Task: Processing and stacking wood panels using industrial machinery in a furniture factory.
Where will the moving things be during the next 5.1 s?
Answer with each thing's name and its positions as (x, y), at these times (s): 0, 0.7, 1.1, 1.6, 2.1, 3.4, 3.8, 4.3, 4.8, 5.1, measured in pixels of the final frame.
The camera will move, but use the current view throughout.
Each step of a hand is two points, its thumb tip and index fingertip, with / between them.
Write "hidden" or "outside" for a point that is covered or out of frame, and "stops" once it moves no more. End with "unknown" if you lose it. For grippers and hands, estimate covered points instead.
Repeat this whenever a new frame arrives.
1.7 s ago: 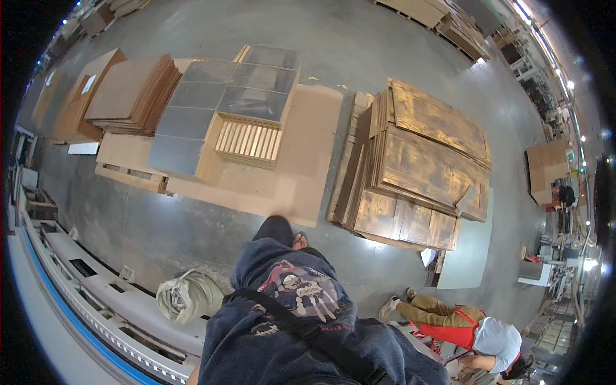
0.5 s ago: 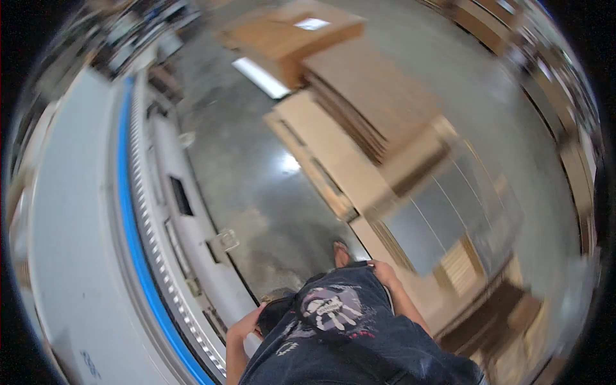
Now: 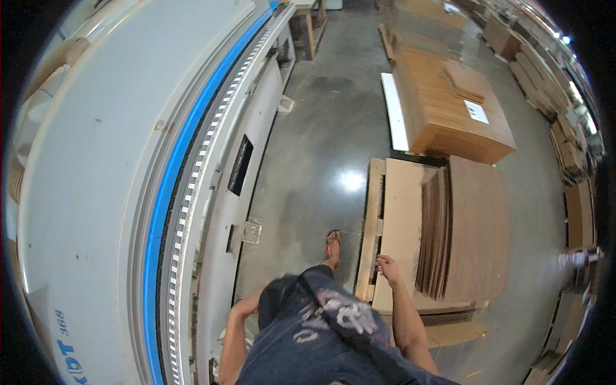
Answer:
left hand: (270, 282)/(279, 286) (311, 96)/(315, 104) (323, 64)/(323, 71) (325, 2)/(324, 4) outside outside outside (281, 2)/(277, 1) outside outside
right hand: (379, 262)/(377, 261) (386, 156)/(385, 160) (383, 63)/(383, 67) (361, 36)/(360, 37) (355, 12)/(352, 15) outside outside outside outside outside

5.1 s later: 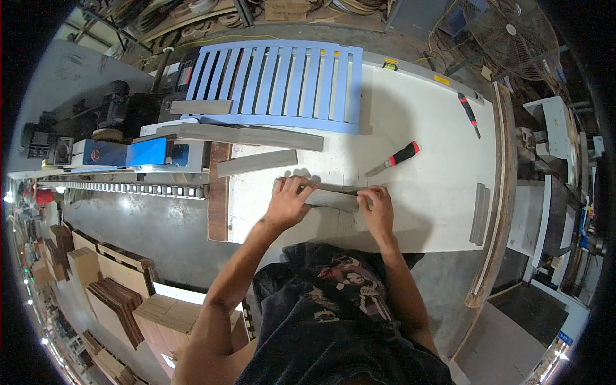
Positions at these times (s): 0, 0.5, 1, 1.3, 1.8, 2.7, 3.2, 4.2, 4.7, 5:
stack of grey wood strips: (325, 201) (332, 206) (337, 199) (337, 199) (336, 202) (334, 206) (334, 206) (350, 210) (335, 210) (331, 208)
grey wood strip: (322, 192) (333, 202) hidden hidden hidden hidden hidden hidden hidden hidden
grey wood strip: (282, 139) (282, 139) (351, 143) (358, 168) (345, 191) hidden hidden hidden hidden hidden
grey wood strip: (257, 163) (257, 163) (257, 163) (257, 163) (257, 163) (257, 163) (284, 159) (351, 210) hidden hidden
grey wood strip: (210, 133) (210, 133) (210, 133) (210, 133) (210, 133) (273, 141) (289, 149) (347, 171) (365, 207) hidden
left hand: (306, 205)/(314, 186) (328, 209)/(333, 189) (324, 154)/(337, 140) (311, 182)/(334, 168) (318, 211)/(333, 187) (260, 156)/(269, 138) (270, 180)/(266, 156) (322, 194)/(311, 181) (332, 220)/(339, 201) (324, 207)/(328, 183)
right hand: (356, 200)/(363, 190) (359, 217)/(362, 194) (358, 217)/(368, 191) (367, 217)/(394, 187) (359, 219)/(364, 190) (370, 229)/(385, 196) (370, 219)/(385, 197) (364, 210)/(360, 208) (341, 226)/(335, 224) (340, 234)/(336, 232)

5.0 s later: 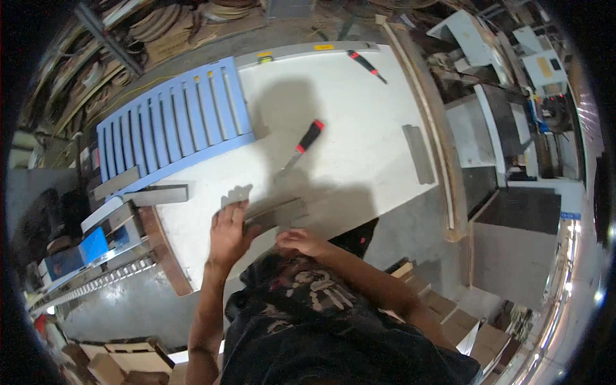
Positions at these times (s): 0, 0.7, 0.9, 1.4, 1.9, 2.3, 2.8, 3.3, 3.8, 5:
grey wood strip: (158, 195) (176, 188) (257, 220) (266, 214) hidden hidden hidden hidden hidden hidden
grey wood strip: hidden (116, 220) (116, 220) (116, 220) (116, 220) (144, 205) (208, 203) (235, 229) hidden hidden
grey wood strip: hidden hidden hidden hidden hidden hidden hidden (104, 220) (118, 204) hidden
left hand: (252, 225)/(244, 203) (177, 201)/(173, 183) (232, 218)/(228, 197) (246, 241)/(247, 209) (252, 234)/(246, 207) (149, 209)/(147, 191) (208, 216)/(214, 197) (247, 225)/(246, 206) (134, 209)/(126, 195) (119, 191)/(117, 171)
right hand: (282, 241)/(279, 240) (298, 236)/(294, 235) (288, 241)/(286, 239) (287, 213)/(279, 195) (307, 220)/(294, 190) (317, 222)/(322, 185) (322, 210)/(324, 179) (298, 230)/(287, 198) (314, 211)/(324, 180) (326, 220)/(339, 185)

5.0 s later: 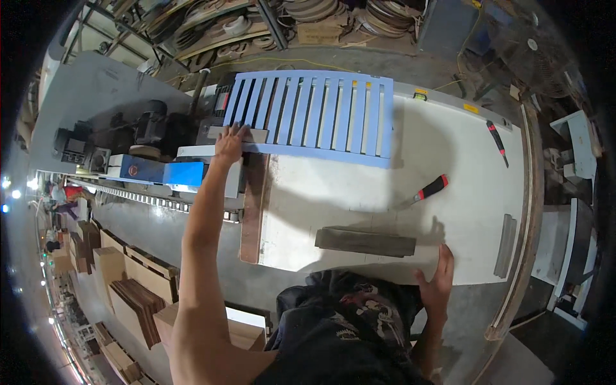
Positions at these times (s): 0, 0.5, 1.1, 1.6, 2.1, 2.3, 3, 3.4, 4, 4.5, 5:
stack of grey wood strips: (366, 242) (366, 242) (379, 244) (370, 243) (366, 244) (366, 244) (345, 240) stops
short grey wood strip: (238, 135) (290, 141) (385, 243) (374, 239) hidden hidden hidden hidden hidden hidden hidden
grey wood strip: hidden hidden hidden hidden (227, 159) (227, 159) (227, 159) (224, 161) (310, 187) (362, 219) (353, 215)
left hand: (237, 142)/(243, 123) (285, 144)/(289, 137) (365, 254)/(372, 229) (340, 256)/(354, 231) (304, 221)/(317, 226) (315, 223)/(328, 228) (294, 223)/(304, 223) (244, 176)/(234, 152) (346, 208)/(355, 186) (341, 230)/(346, 206) (321, 209)/(330, 207)
right hand: (417, 268)/(442, 245) (437, 262)/(442, 253) (406, 256)/(411, 233) (391, 260)/(390, 230) (427, 235)/(407, 233) (422, 236)/(405, 233) (400, 233)/(383, 228) (425, 229)/(411, 225) (379, 224)/(386, 205) (403, 219)/(403, 213) (381, 219)/(389, 214)

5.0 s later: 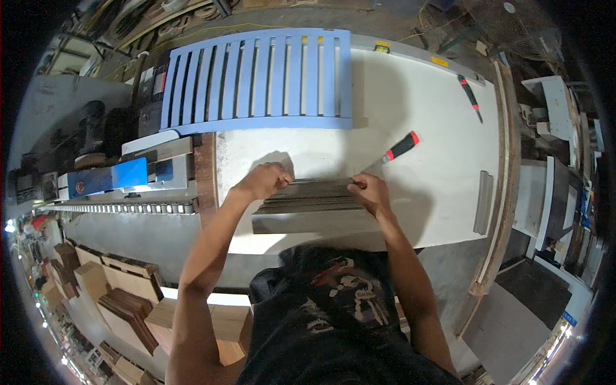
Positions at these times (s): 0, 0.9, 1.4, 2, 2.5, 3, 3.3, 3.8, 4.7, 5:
grey wood strip: (173, 148) (269, 162) (317, 185) (313, 190) hidden hidden hidden hidden hidden hidden
grey wood strip: hidden hidden hidden hidden hidden (172, 147) (245, 136) (311, 188) hidden hidden
left hand: (280, 184)/(289, 179) (280, 175)/(280, 152) (319, 185)/(324, 179) (304, 185)/(316, 179) (197, 149)/(198, 130) (181, 153)/(178, 135) (256, 150)/(265, 129) (329, 195)/(336, 181) (234, 204)/(257, 195) (232, 205)/(260, 193)
right hand: (348, 185)/(355, 178) (371, 189)/(369, 186) (358, 190)/(357, 187) (357, 194)/(358, 186) (375, 205)/(374, 208) (386, 203)/(384, 202) (384, 204)/(383, 200) (372, 213)/(373, 206) (376, 192)/(355, 189) (378, 187)/(356, 186)

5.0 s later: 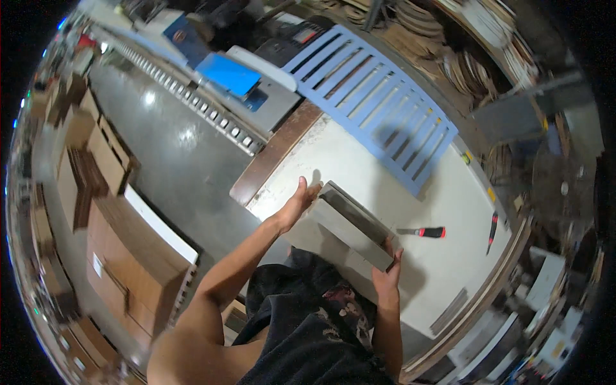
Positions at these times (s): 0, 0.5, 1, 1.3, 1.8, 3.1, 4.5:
grey wood strip: hidden (279, 93) (279, 93) (279, 93) (322, 120) (362, 213) (376, 179)
left hand: (301, 177)/(317, 185) (301, 214)/(322, 203) (302, 204)/(324, 199) (284, 142)/(278, 120) (323, 141)/(336, 122) (305, 165)/(307, 156) (329, 217)/(339, 224)
right hand: (405, 248)/(388, 235) (349, 182)/(345, 184) (349, 180)/(347, 183) (415, 207)/(408, 197) (425, 273)/(419, 266) (349, 246)/(362, 221) (381, 194)/(390, 180)

